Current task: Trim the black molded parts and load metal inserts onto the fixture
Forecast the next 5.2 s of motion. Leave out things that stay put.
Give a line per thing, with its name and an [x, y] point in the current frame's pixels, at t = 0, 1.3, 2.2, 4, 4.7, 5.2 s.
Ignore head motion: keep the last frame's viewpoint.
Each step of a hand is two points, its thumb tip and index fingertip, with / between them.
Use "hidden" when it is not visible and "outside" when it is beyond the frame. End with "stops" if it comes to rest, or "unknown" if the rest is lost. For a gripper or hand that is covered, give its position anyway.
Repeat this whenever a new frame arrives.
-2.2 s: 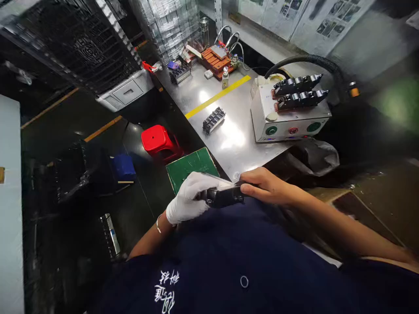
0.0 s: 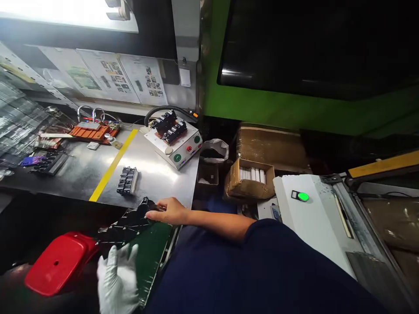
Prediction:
black molded part: [130, 224] [136, 237] [126, 250] [131, 227] [125, 246] [128, 248]
thin metal trimming knife: hidden [150, 206] [158, 234] [168, 205] [165, 208] [153, 238]
right hand: [144, 220]/[162, 217] [149, 209]/[157, 208] [158, 251]/[165, 238] [150, 213]/[151, 200] [153, 215]/[162, 213] [152, 259]/[163, 235]

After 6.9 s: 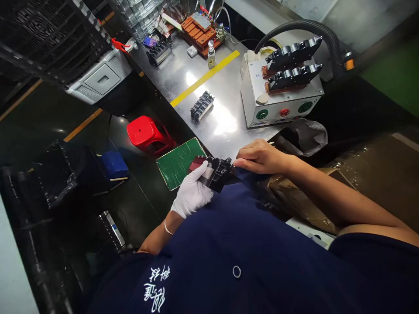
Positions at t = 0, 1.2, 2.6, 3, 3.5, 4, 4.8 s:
black molded part: [213, 172] [197, 165] [200, 169] [193, 162] [196, 165] [173, 162] [179, 163]
thin metal trimming knife: [234, 163] [214, 160] [226, 141] [220, 162] [220, 148] [210, 163] [218, 140]
left hand: [207, 164]/[211, 160] [188, 164]/[194, 153] [198, 168]/[201, 156] [192, 161]/[196, 149] [194, 164]/[198, 155] [191, 163]/[178, 147] [190, 160]/[187, 154]
right hand: [234, 164]/[246, 169] [218, 154]/[212, 162] [226, 145]/[222, 153] [220, 159]/[216, 165] [220, 144]/[218, 153] [211, 163]/[228, 175] [215, 147]/[214, 146]

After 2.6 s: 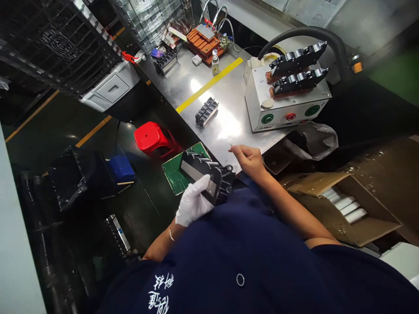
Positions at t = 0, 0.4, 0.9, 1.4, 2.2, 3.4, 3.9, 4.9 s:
black molded part: [206, 175] [199, 168] [202, 171] [180, 168] [185, 169] [187, 167] [207, 173] [210, 175]
thin metal trimming knife: [232, 147] [226, 169] [225, 154] [217, 169] [224, 147] [220, 169] [231, 179] [234, 189]
left hand: [204, 174]/[206, 162] [198, 167]/[201, 155] [200, 170]/[204, 161] [197, 170]/[184, 153] [196, 167]/[193, 160] [205, 169]/[206, 168] [212, 173]/[215, 176] [204, 166]/[215, 171]
right hand: [232, 151]/[228, 159] [226, 165]/[222, 172] [226, 150]/[223, 159] [217, 170]/[234, 182] [221, 154]/[220, 152] [221, 171]/[236, 181] [225, 193]/[241, 181] [222, 190]/[214, 171]

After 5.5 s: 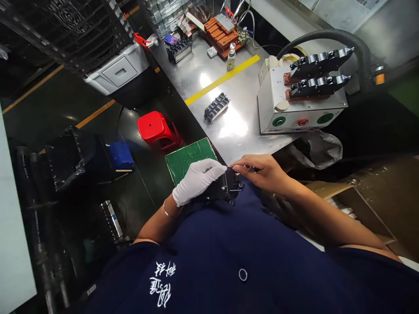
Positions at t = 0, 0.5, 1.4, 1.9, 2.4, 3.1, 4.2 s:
black molded part: [221, 187] [223, 186] [224, 187] [225, 186] [229, 188] [230, 182] [225, 181]
thin metal trimming knife: [244, 167] [240, 169] [242, 176] [241, 176] [244, 182] [246, 179] [250, 164]
left hand: [228, 166]/[223, 172] [225, 167]/[222, 174] [227, 168]/[222, 175] [228, 167]/[222, 173] [233, 168]/[227, 175] [232, 164]/[226, 171] [230, 149]/[224, 163]
right hand: [236, 168]/[232, 170] [241, 165]/[244, 177] [246, 177]/[257, 191] [245, 177]/[250, 188] [248, 182]/[261, 194] [240, 190]/[259, 187] [252, 165]/[250, 173]

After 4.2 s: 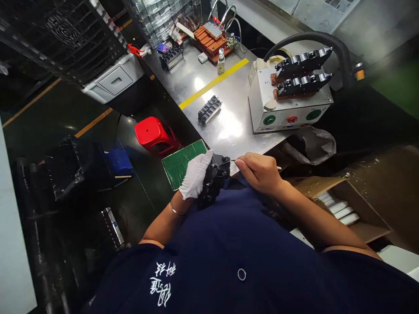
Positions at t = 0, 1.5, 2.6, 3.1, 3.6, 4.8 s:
black molded part: [213, 179] [218, 175] [245, 145] [242, 130] [204, 88] [200, 76]
thin metal trimming knife: [236, 161] [236, 168] [260, 149] [256, 144] [239, 133] [238, 127]
left hand: [216, 148]/[213, 162] [217, 149]/[213, 162] [242, 122]/[235, 137] [238, 124]/[240, 130] [206, 92]/[203, 93] [215, 110]/[210, 105]
right hand: [237, 163]/[237, 170] [236, 170]/[246, 182] [256, 154]/[268, 158] [243, 128]/[243, 138] [231, 123]/[231, 126] [232, 124]/[232, 128]

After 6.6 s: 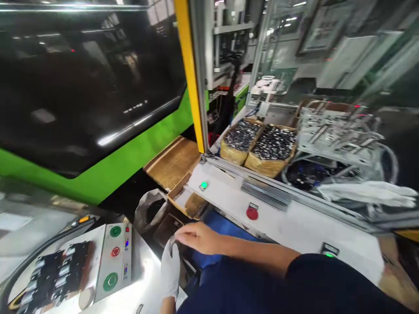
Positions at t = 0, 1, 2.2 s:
bunch of metal insert strips: [265, 194] [276, 194] [275, 185]
left hand: [175, 241]/[173, 236] [254, 193]/[254, 179] [242, 185]/[244, 182]
right hand: [179, 239]/[174, 240] [302, 204]/[299, 214] outside

